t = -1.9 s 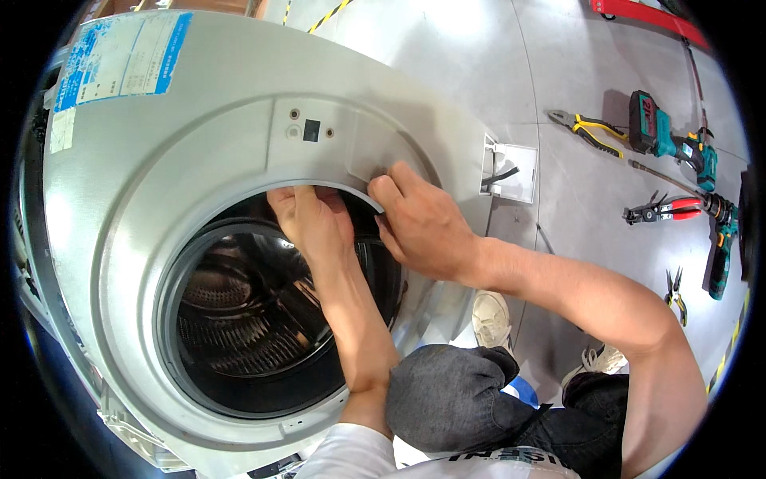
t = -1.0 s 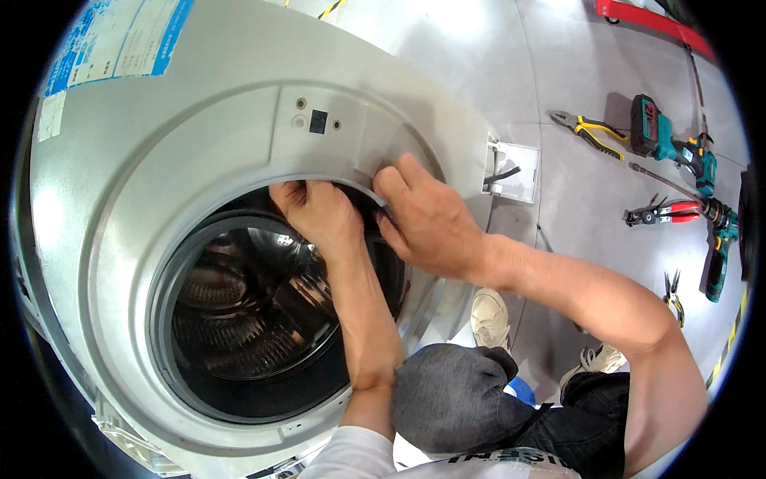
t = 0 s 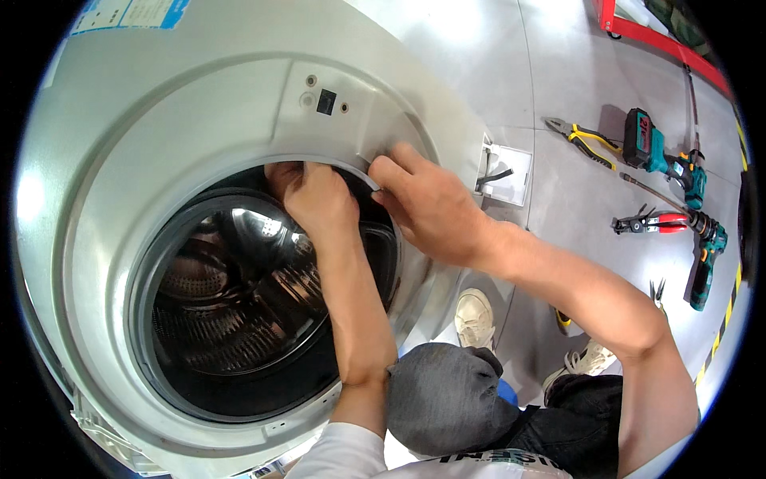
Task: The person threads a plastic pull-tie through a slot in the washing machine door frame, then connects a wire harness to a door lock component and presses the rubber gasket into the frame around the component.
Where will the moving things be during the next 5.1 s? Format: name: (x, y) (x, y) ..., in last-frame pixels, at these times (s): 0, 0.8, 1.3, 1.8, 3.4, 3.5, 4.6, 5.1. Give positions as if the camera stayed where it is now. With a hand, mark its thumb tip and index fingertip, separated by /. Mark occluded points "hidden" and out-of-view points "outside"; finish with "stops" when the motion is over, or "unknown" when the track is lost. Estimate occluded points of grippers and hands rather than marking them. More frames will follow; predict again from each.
dark grey rubber door gasket: (177, 228) (177, 228) (177, 228) (177, 228) (177, 228) (177, 228) (159, 274) (152, 258)
left hand: (312, 125)/(296, 117) (314, 128)/(303, 103) (314, 124)/(293, 106) (305, 143)/(285, 114) (297, 148)/(282, 128) (297, 150)/(280, 129) (317, 137)/(305, 110) (309, 140)/(294, 114)
right hand: (388, 196)/(381, 177) (388, 192)/(387, 179) (391, 192)/(390, 181) (389, 193)/(388, 181) (381, 192)/(384, 177) (380, 191)/(385, 178) (354, 145)/(372, 136) (351, 151)/(373, 139)

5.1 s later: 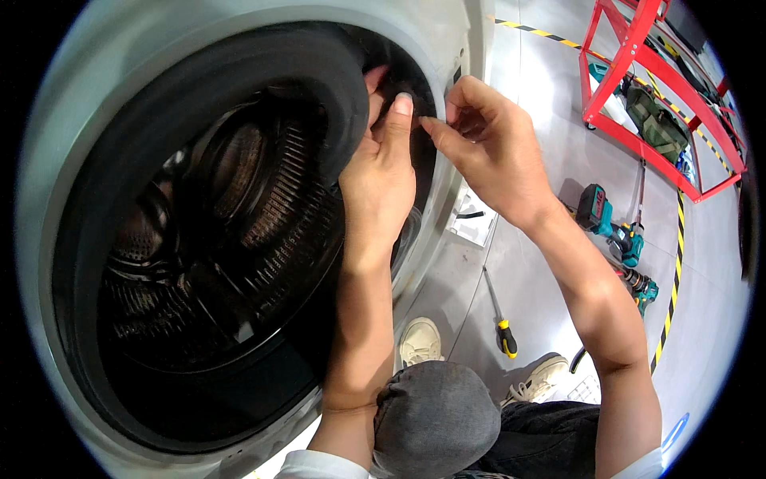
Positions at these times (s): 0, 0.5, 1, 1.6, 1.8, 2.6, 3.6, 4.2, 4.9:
dark grey rubber door gasket: (203, 86) (207, 94) (208, 115) (226, 123) stops
left hand: (405, 100)/(383, 74) (397, 100)/(386, 76) (397, 103)/(389, 72) (388, 113)/(388, 73) (381, 126)/(376, 87) (386, 119)/(354, 95) (374, 112)/(376, 105) (360, 97)/(381, 89) (350, 105)/(363, 83)
right hand: (434, 130)/(462, 127) (432, 131)/(458, 127) (436, 131)/(457, 126) (425, 134)/(445, 125) (426, 139)/(446, 126) (425, 156)/(438, 139) (428, 158)/(439, 137) (429, 139)/(448, 126) (431, 140)/(449, 129)

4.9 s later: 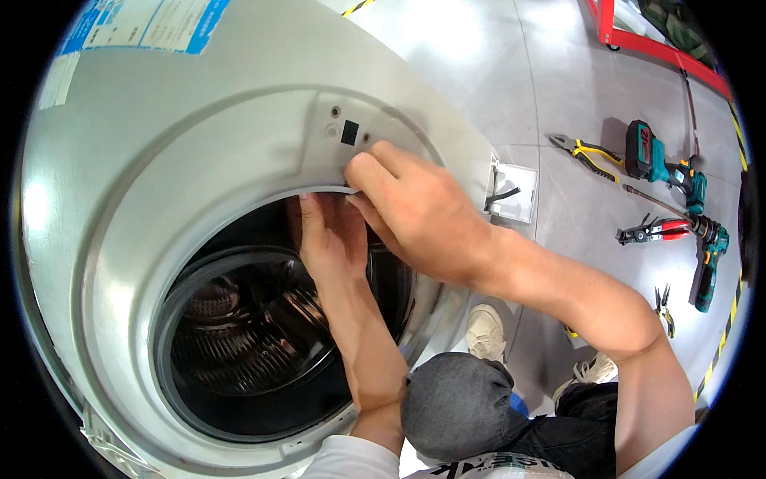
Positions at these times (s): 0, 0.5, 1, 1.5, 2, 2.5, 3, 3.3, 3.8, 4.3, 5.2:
grey washing machine front panel: (233, 138) (233, 138) (233, 138) (233, 138) (233, 138) (233, 138) (233, 138) (234, 133) (235, 136) (211, 172) (236, 271)
dark grey rubber door gasket: (197, 275) (197, 275) (197, 275) (197, 275) (197, 275) (197, 275) (197, 275) (197, 275) (197, 275) (203, 260) (304, 267)
left hand: (291, 188)/(304, 150) (325, 161)/(320, 134) (301, 160)/(298, 138) (278, 175)/(275, 154) (314, 162)/(298, 142) (316, 167)/(309, 146) (273, 213)/(302, 136) (344, 153)/(320, 118) (357, 164)/(333, 117) (324, 136)/(349, 110) (363, 99)/(370, 81)
right hand: (362, 196)/(368, 183) (366, 199)/(369, 182) (447, 227)/(456, 214) (490, 177)/(492, 160) (501, 172)/(500, 168) (503, 172)/(501, 165) (437, 112)/(445, 93) (416, 90)/(424, 88) (421, 77)/(427, 87) (402, 107)/(421, 71) (386, 93)/(397, 67)

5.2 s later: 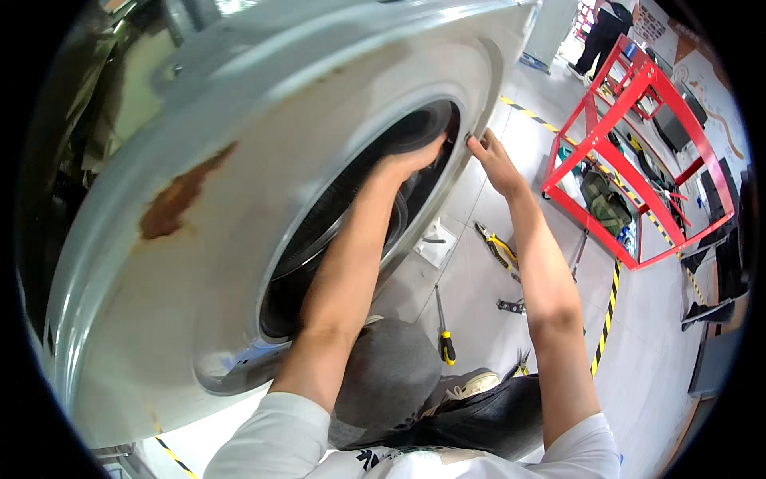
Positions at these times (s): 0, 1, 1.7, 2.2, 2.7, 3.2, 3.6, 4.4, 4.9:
grey washing machine front panel: (287, 144) (308, 168) (450, 78) (456, 83) stops
dark grey rubber door gasket: (347, 186) (335, 232) (389, 105) stops
left hand: (442, 128)/(441, 122) (452, 126)/(435, 105) (437, 117)/(434, 114) (423, 116)/(423, 114) (428, 111)/(437, 113) (430, 112)/(432, 110) (430, 115)/(425, 111) (436, 117)/(431, 113) (443, 118)/(430, 111)

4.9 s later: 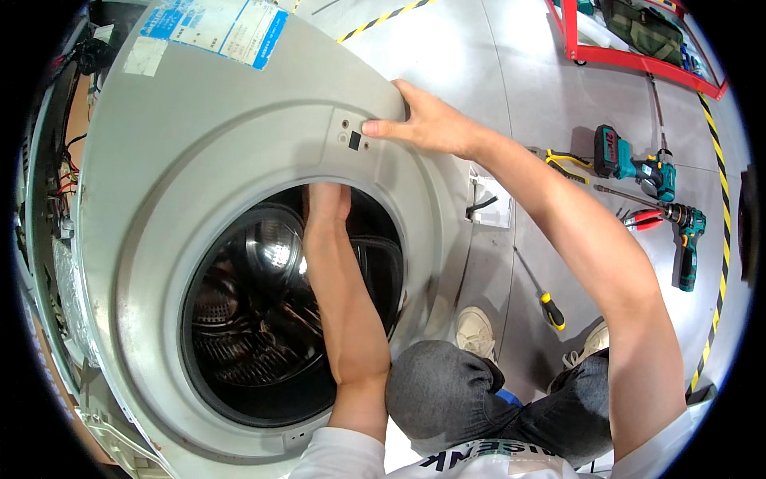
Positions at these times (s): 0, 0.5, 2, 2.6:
left hand: (330, 129)/(329, 121) (310, 128)/(321, 116) (274, 138)/(305, 119) (287, 139)/(310, 125)

